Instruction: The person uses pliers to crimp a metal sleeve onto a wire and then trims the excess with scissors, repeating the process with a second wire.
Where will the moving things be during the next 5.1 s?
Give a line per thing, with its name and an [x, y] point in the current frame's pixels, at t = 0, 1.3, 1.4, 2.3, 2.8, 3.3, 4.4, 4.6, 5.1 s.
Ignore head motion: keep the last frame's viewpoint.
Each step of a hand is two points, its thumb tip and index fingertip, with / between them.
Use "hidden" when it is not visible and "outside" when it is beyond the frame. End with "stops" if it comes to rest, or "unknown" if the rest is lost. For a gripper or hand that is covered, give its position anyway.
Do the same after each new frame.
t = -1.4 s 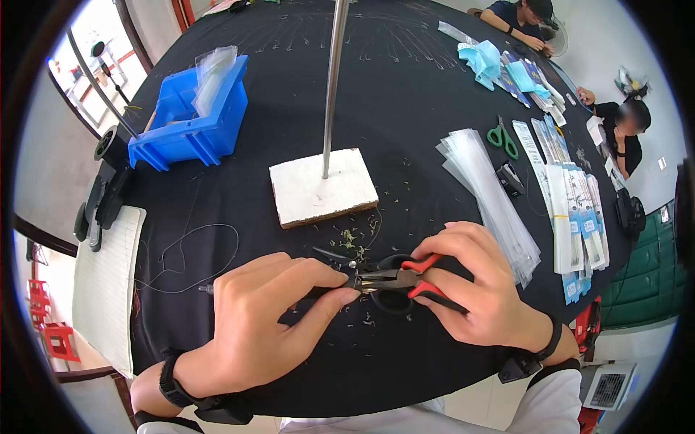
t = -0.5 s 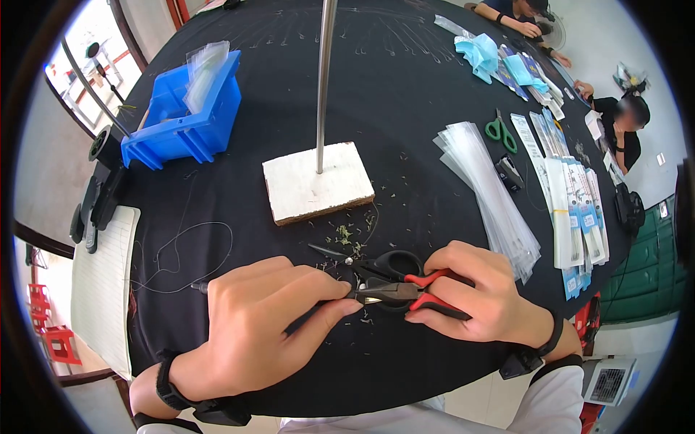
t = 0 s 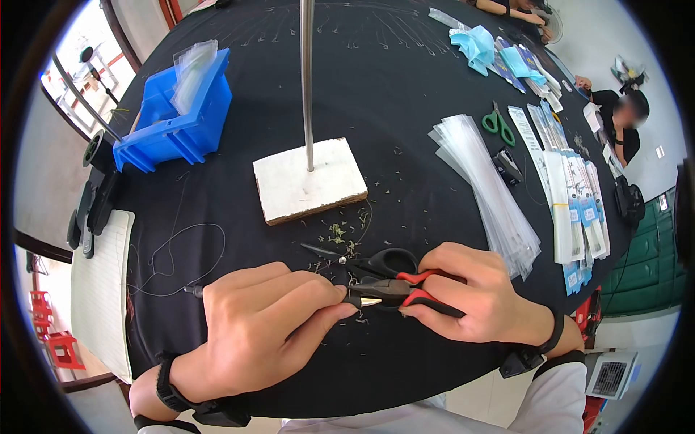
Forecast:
red and black needle-nose pliers: [413, 292] [405, 279] [403, 284] [415, 294] [418, 304] [418, 303] [414, 298] [419, 301] [445, 252]
black pen with gold tip: [285, 298] [305, 314] [307, 315] [284, 300] [282, 300] [290, 303] [287, 301] [287, 301] [293, 315]
thin wire with metal sleeve and hook: [349, 290] [377, 322] [380, 323] [355, 294] [354, 297] [354, 298] [353, 292] [358, 296] [363, 317]
left hand: [337, 312]/[326, 303] [362, 346]/[358, 330] [363, 346]/[359, 331] [339, 317]/[329, 306] [336, 316]/[328, 307] [334, 316]/[331, 309] [332, 307]/[332, 298] [336, 314]/[334, 305] [349, 337]/[344, 327]
right hand: [407, 314]/[428, 292] [398, 332]/[386, 311] [400, 330]/[389, 309] [418, 320]/[422, 298] [414, 329]/[426, 309] [414, 324]/[426, 304] [411, 320]/[424, 299] [409, 326]/[430, 305] [432, 275]/[443, 260]

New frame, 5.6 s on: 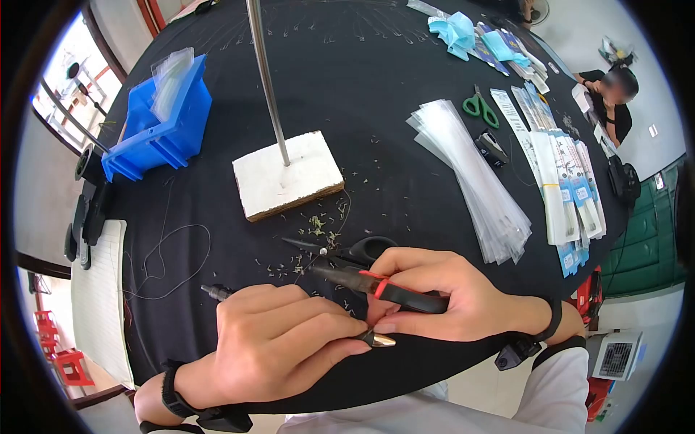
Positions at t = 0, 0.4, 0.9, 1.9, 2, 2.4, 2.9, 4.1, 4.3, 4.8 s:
red and black needle-nose pliers: [378, 286] [401, 304] [428, 245] [472, 178] [467, 181] [416, 221] [405, 267] [407, 301] [405, 302] [405, 261]
black pen with gold tip: [298, 317] [281, 311] [243, 321] [82, 287] [85, 291] [98, 318] stops
thin wire with metal sleeve and hook: [370, 328] [378, 311] [388, 289] [428, 210] [426, 216] [382, 271] [376, 296] hidden hidden [353, 280]
left hand: [356, 349]/[348, 328] [336, 331]/[343, 302] [267, 335]/[270, 309] [93, 276]/[89, 269] [94, 287]/[88, 281] [261, 345]/[261, 293] [354, 306]/[360, 290] [350, 316]/[361, 302] [352, 315]/[363, 301] [333, 294]/[336, 286]
right hand: [385, 336]/[375, 318] [400, 322]/[408, 307] [415, 287]/[416, 273] [454, 213]/[456, 215] [450, 218]/[452, 218] [404, 270]/[404, 264] [391, 299]/[394, 287] [405, 312]/[411, 296] [403, 312]/[409, 296] [395, 289]/[396, 266]

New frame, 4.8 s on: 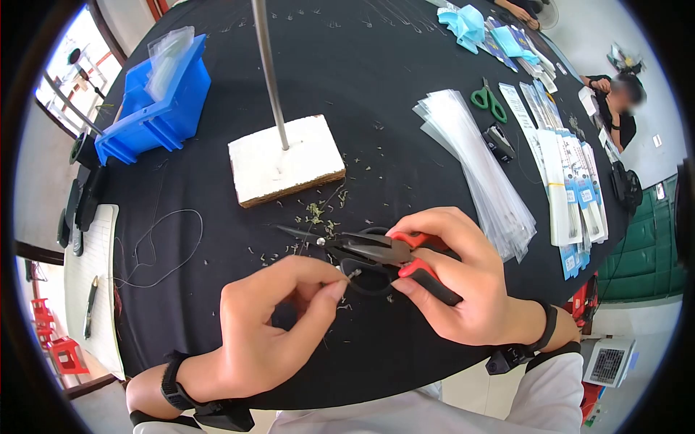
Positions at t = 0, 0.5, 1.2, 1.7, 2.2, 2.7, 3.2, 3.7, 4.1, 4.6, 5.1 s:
red and black needle-nose pliers: [409, 255] [396, 264] [400, 272] [403, 270] [407, 278] [411, 278] [409, 272] [397, 288] stops
thin wire with metal sleeve and hook: [353, 275] [332, 260] [336, 257] [339, 257] [339, 270] [347, 274] [345, 270] [331, 263] [331, 265] [335, 267] [338, 274]
left hand: [331, 288]/[334, 280] [312, 271]/[312, 272] [315, 270]/[316, 268] [317, 272]/[325, 267] [305, 256]/[323, 238] [323, 275]/[328, 263] [319, 275]/[323, 264] [310, 273]/[305, 273] [312, 278]/[311, 281] [317, 278]/[311, 281] [331, 287]/[326, 287]
right hand: [397, 285]/[400, 261] [396, 292]/[399, 264] [393, 295]/[411, 281] [395, 295]/[415, 279] [397, 301]/[414, 282] [395, 306]/[416, 286] [396, 302]/[407, 282] [380, 324]/[382, 299] [378, 319]/[382, 299] stops

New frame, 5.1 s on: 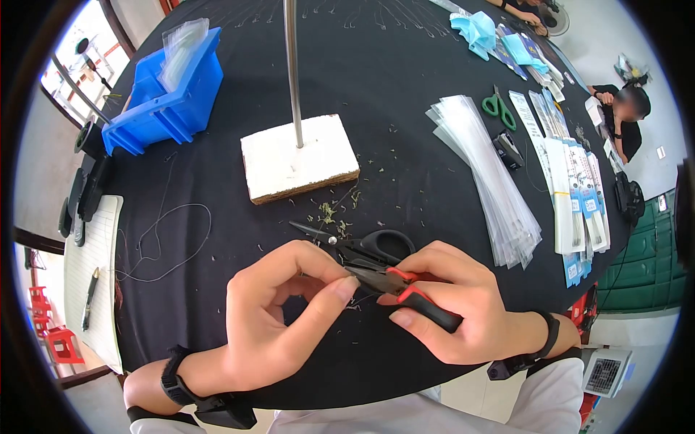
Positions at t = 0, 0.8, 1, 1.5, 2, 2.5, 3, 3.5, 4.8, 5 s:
red and black needle-nose pliers: [406, 286] [408, 286] [410, 281] [406, 286] [403, 279] [439, 233] [426, 213] stops
thin wire with metal sleeve and hook: [354, 275] [352, 277] [353, 271] [355, 277] [346, 266] [327, 254] [369, 281] [374, 285] [383, 306] [363, 276]
left hand: [346, 287]/[341, 287] [341, 277]/[344, 287] [338, 274]/[341, 284] [344, 279]/[344, 283] [333, 267]/[330, 276] [315, 249]/[314, 256] [347, 291]/[344, 292] [352, 294]/[351, 295] [350, 312]/[359, 309] [338, 292]/[339, 291]
right hand: [390, 319]/[398, 298] [399, 317]/[400, 296] [396, 313]/[402, 288] [396, 315]/[405, 295] [398, 307]/[410, 289] [421, 273]/[440, 255] [419, 238]/[442, 224] [426, 238]/[438, 212] [431, 284]/[392, 285] [482, 202]/[455, 217]

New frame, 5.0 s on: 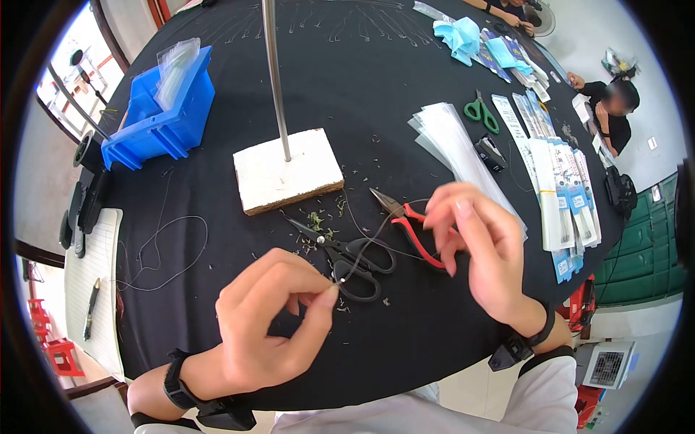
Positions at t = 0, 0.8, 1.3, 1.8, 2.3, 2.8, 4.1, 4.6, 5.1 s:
red and black needle-nose pliers: [407, 216] [446, 178] [399, 299] [385, 302] [382, 301] [385, 294] [397, 287] [391, 288] [392, 282]
thin wire with metal sleeve and hook: [346, 277] [314, 258] [314, 258] [323, 267] [332, 275] [335, 276] [344, 277] stops
left hand: [325, 293]/[325, 290] [298, 270]/[291, 275] [292, 273]/[292, 267] [303, 279]/[301, 272] [310, 284]/[312, 280] [314, 286]/[316, 283] [321, 285]/[324, 282] [327, 292]/[326, 295] [329, 288]/[327, 291]
right hand: [457, 205]/[432, 220] [479, 168]/[439, 210] [419, 336]/[367, 330] [405, 343]/[354, 333] [396, 342]/[360, 339] [394, 323]/[391, 346] [399, 311]/[408, 336] [396, 308]/[406, 333] [400, 307]/[397, 325]

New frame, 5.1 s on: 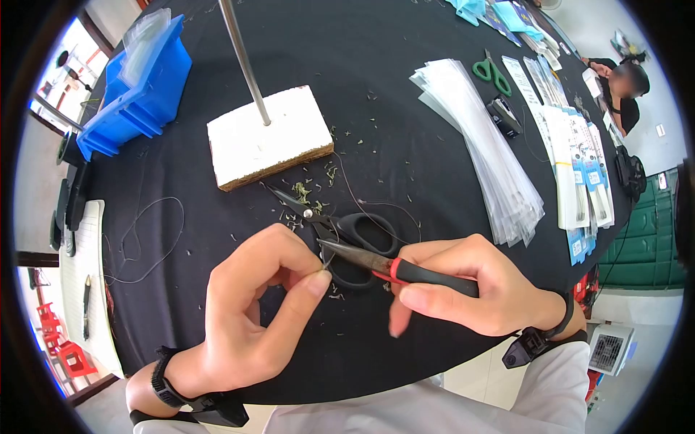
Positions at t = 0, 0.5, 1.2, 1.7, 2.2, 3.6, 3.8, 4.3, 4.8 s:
red and black needle-nose pliers: [392, 270] [453, 238] [408, 262] [413, 267] [412, 273] [385, 289] [383, 291] [413, 273] [411, 285]
thin wire with metal sleeve and hook: [329, 261] [351, 265] [366, 292] [353, 302] [349, 301] [369, 315] [371, 317] [354, 316] [351, 320]
left hand: [314, 279]/[311, 283] [331, 282]/[321, 283] [342, 299]/[344, 284] [325, 294]/[334, 285] [328, 289]/[326, 290] [345, 317]/[367, 304] [347, 320]/[368, 307] [338, 317]/[317, 301] [329, 311]/[314, 303]
right hand: [401, 303]/[398, 321] [410, 292]/[395, 265] [398, 304]/[382, 290] [423, 303]/[422, 281] [422, 309]/[419, 286] [384, 328]/[379, 311] [386, 329]/[377, 308] [413, 314]/[394, 294] [417, 324]/[409, 305]

